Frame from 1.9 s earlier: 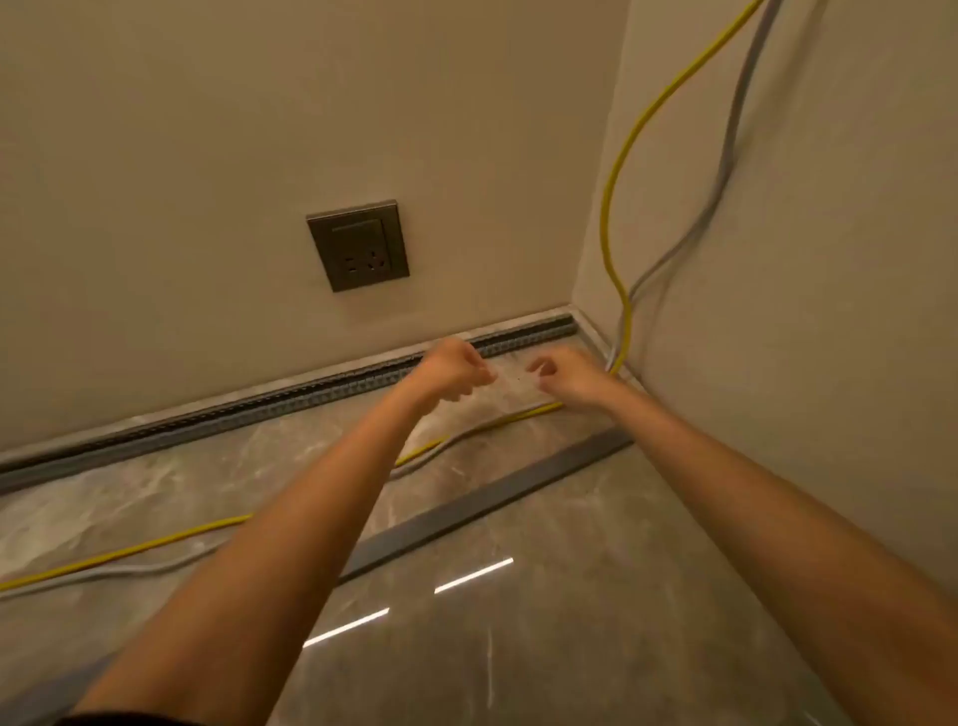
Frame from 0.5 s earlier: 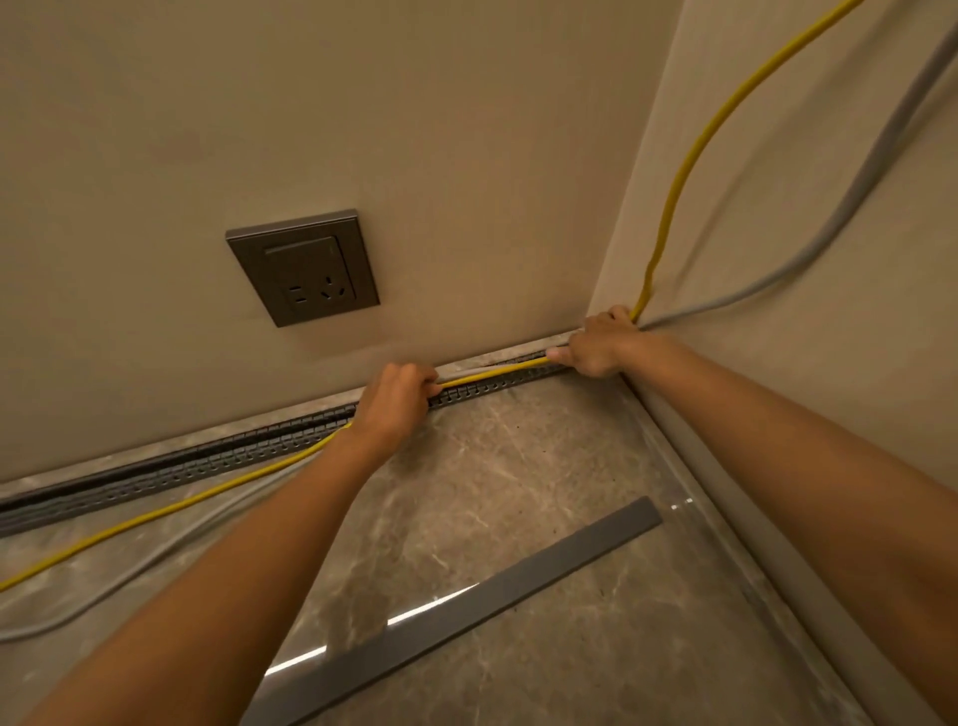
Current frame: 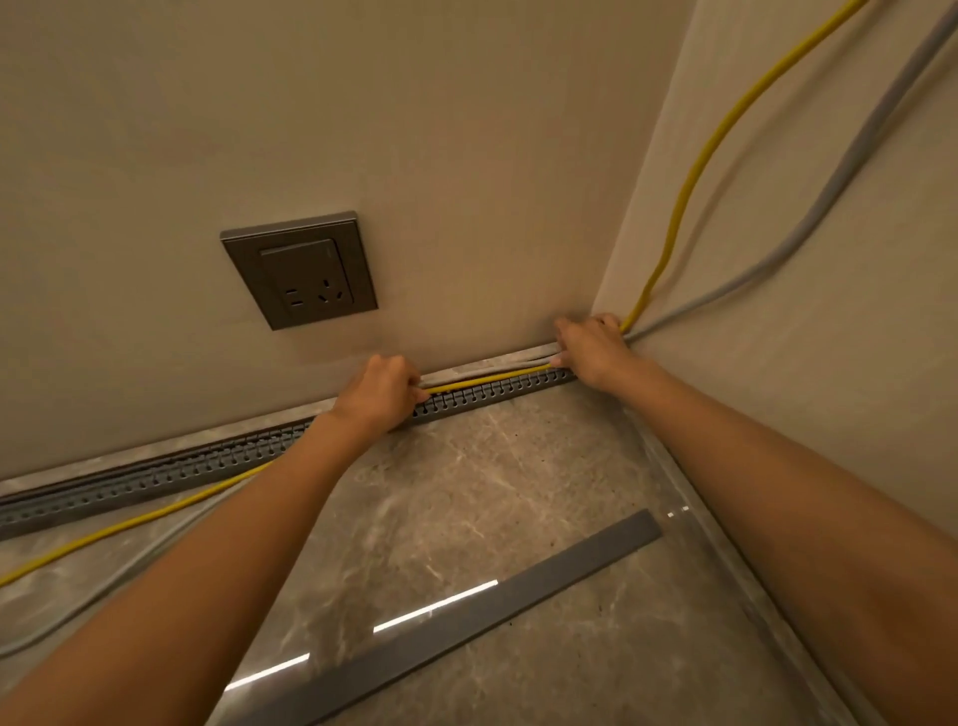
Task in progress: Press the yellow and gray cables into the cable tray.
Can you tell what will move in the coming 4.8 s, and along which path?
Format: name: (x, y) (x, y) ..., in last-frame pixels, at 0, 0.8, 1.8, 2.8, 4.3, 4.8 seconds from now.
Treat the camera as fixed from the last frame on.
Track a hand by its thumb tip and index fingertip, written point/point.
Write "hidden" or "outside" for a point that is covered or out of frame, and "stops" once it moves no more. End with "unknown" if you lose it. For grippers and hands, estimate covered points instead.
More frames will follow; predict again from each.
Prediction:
yellow and gray cables: (479, 380) (472, 385) (468, 387) (362, 420) (304, 433) (319, 432)
left hand: (424, 391)/(411, 394) (432, 380)/(419, 394) (429, 402)/(432, 393) (429, 409)/(435, 398) (244, 437)/(240, 426) (247, 479)/(238, 472)
right hand: (556, 352)/(561, 341) (585, 337)/(574, 336) (588, 364)/(582, 358) (589, 380)/(581, 370) (380, 410)/(378, 411) (382, 486)/(392, 456)

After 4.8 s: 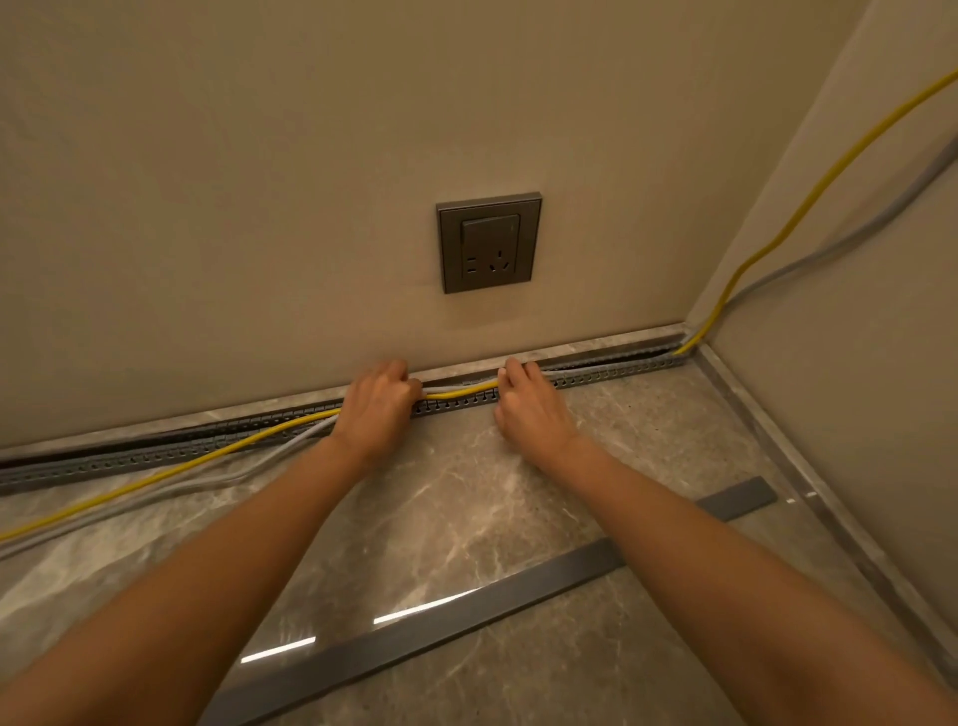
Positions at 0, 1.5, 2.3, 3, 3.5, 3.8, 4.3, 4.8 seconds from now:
yellow and gray cables: (457, 391) (457, 391) (353, 404) (370, 401) (385, 401) stops
left hand: (397, 427)/(394, 419) (400, 432)/(423, 389) (277, 417)/(285, 409) (325, 400)/(314, 403) (345, 408)/(349, 405) (341, 396)/(344, 392) (331, 434)/(349, 404) (329, 434)/(341, 408)
right hand: (510, 442)/(519, 417) (505, 406)/(494, 380) (408, 422)/(413, 405) (415, 429)/(410, 389) (416, 450)/(406, 388) (406, 433)/(414, 404) (409, 432)/(414, 404) (423, 436)/(416, 413)

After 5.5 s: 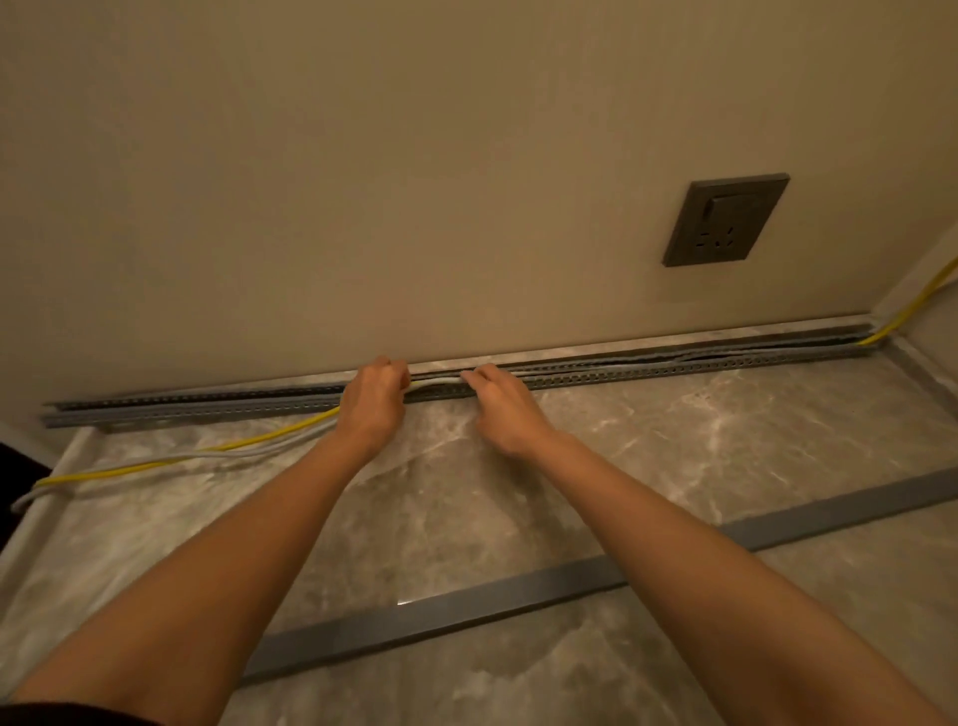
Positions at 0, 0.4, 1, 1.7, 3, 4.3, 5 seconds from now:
yellow and gray cables: (442, 380) (426, 377) (427, 381) (528, 373) (296, 393) (306, 395) (131, 414)
left hand: (391, 389)/(396, 384) (365, 391)/(378, 380) (369, 452)/(384, 425) (386, 401)/(401, 389) (225, 388)/(239, 384) (241, 415)/(267, 393) (100, 437)/(44, 397)
right hand: (486, 410)/(469, 374) (456, 411)/(457, 367) (449, 418)/(448, 377) (453, 406)/(447, 379) (328, 425)/(336, 379) (325, 434)/(337, 386) (161, 434)/(152, 388)

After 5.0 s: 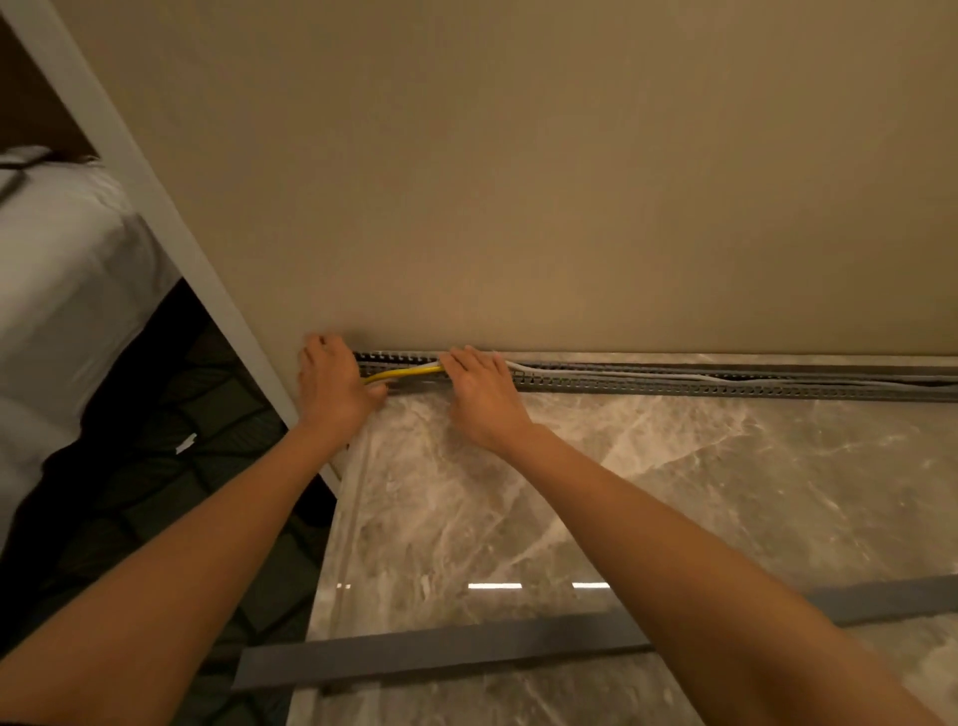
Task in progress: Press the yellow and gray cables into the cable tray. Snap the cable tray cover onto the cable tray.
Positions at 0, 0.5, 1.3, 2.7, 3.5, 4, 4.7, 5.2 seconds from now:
yellow and gray cables: (419, 370) (423, 371) (418, 365) (431, 364) (528, 372) (504, 376) (746, 376) (701, 367)
left hand: (384, 389)/(335, 343) (367, 388)/(365, 409) (334, 362)/(333, 357) (358, 364)/(366, 359) (420, 375)/(429, 371) (448, 380)/(461, 367) (557, 399)/(550, 377) (781, 415)/(754, 411)
right hand: (458, 393)/(442, 347) (472, 367)/(459, 369) (470, 364)/(462, 368) (494, 397)/(464, 364) (478, 414)/(469, 356) (543, 416)/(535, 374) (717, 422)/(707, 383) (893, 437)/(856, 401)

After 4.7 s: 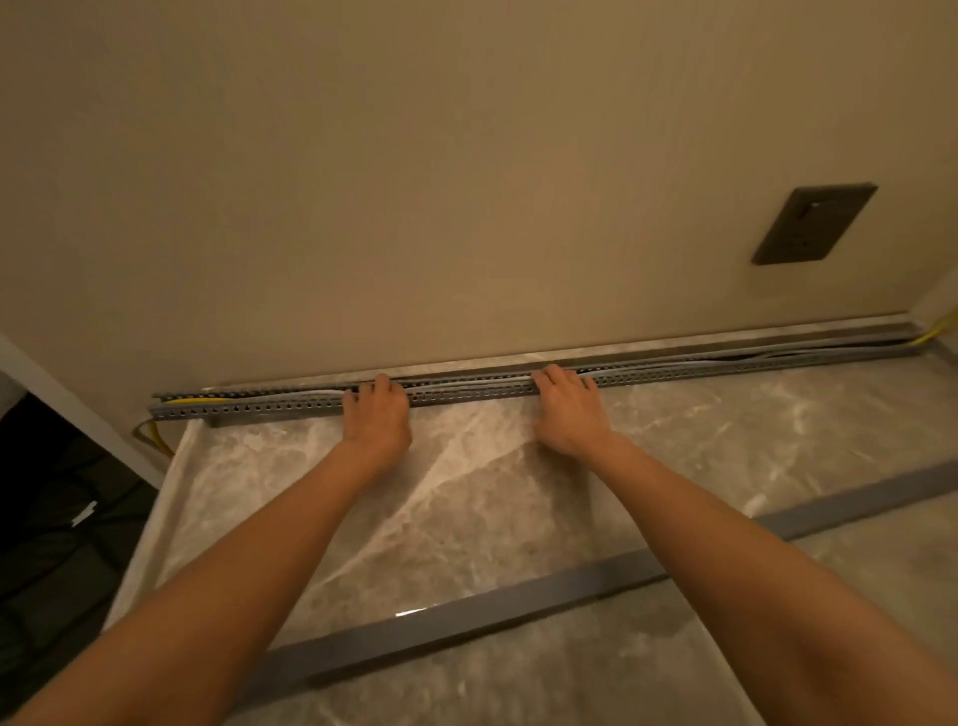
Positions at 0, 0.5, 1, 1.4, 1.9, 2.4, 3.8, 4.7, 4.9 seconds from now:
yellow and gray cables: (614, 368) outside stops
gray cable tray cover: (576, 585) (576, 585) (652, 520) (730, 452) (594, 436) (609, 435) (628, 383) stops
gray slotted cable tray: (524, 385) (524, 385) (524, 385) (524, 385) (524, 385) (524, 385) (524, 385) (524, 385) (581, 374)
left hand: (390, 412)/(389, 392) (585, 400)/(569, 400) (853, 528)/(815, 484) (796, 468)/(784, 442) (837, 403)/(792, 384) (871, 379)/(839, 361) (867, 349)/(871, 328) (873, 355)/(874, 331) (874, 347)/(862, 340)
right hand: (541, 415)/(536, 379) (687, 408)/(662, 380) (884, 471)/(856, 467) (927, 451)/(890, 416) (946, 384)/(902, 351) (930, 364)/(914, 325) (947, 342)/(902, 319) (940, 336)/(911, 316) (926, 340)/(904, 328)

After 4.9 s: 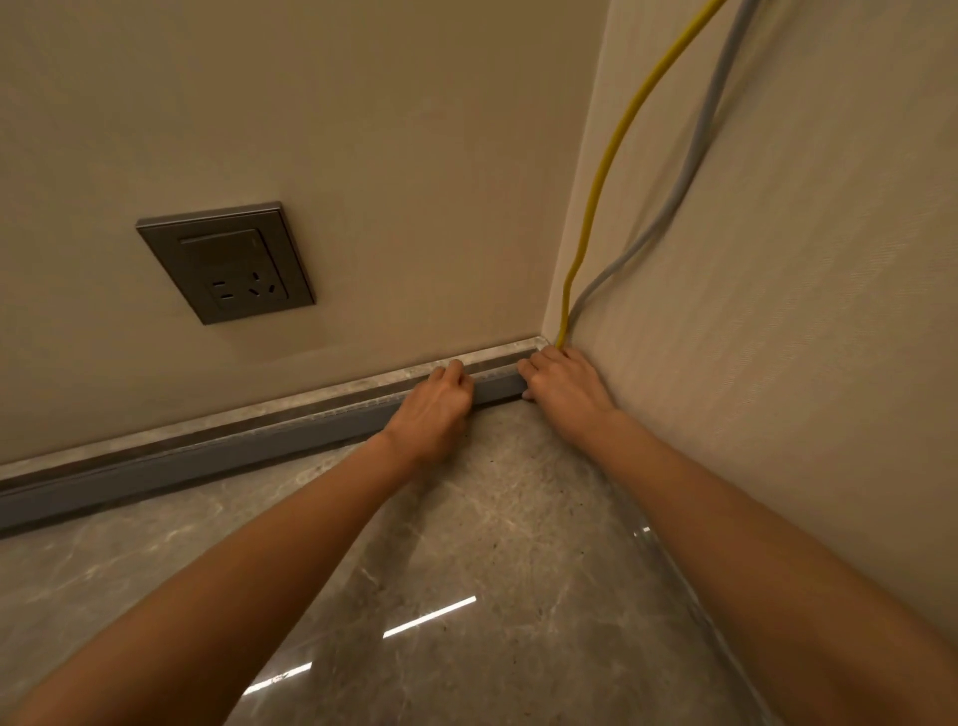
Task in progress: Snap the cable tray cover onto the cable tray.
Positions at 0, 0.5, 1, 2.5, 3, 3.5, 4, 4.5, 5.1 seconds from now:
gray cable tray cover: (262, 446) (266, 447) (263, 462) (149, 493) (139, 495) (147, 491) (37, 519) (28, 518) outside
gray slotted cable tray: (269, 427) (273, 426) (269, 437) (189, 446) (196, 452) (206, 449) (160, 459) stops
left hand: (458, 396)/(461, 383) (461, 393)/(458, 368) (478, 405)/(469, 379) (360, 443)/(344, 421) (338, 443)/(329, 430) (338, 443)/(332, 429) (243, 465)/(242, 438) (208, 470)/(204, 449) (167, 486)/(173, 451)
right hand: (530, 375)/(522, 358) (529, 369)/(526, 351) (524, 394)/(519, 367) (407, 428)/(416, 400) (384, 438)/(385, 410) (385, 438)/(385, 406) (282, 462)/(295, 427) (241, 468)/(257, 431) (218, 476)/(240, 437)

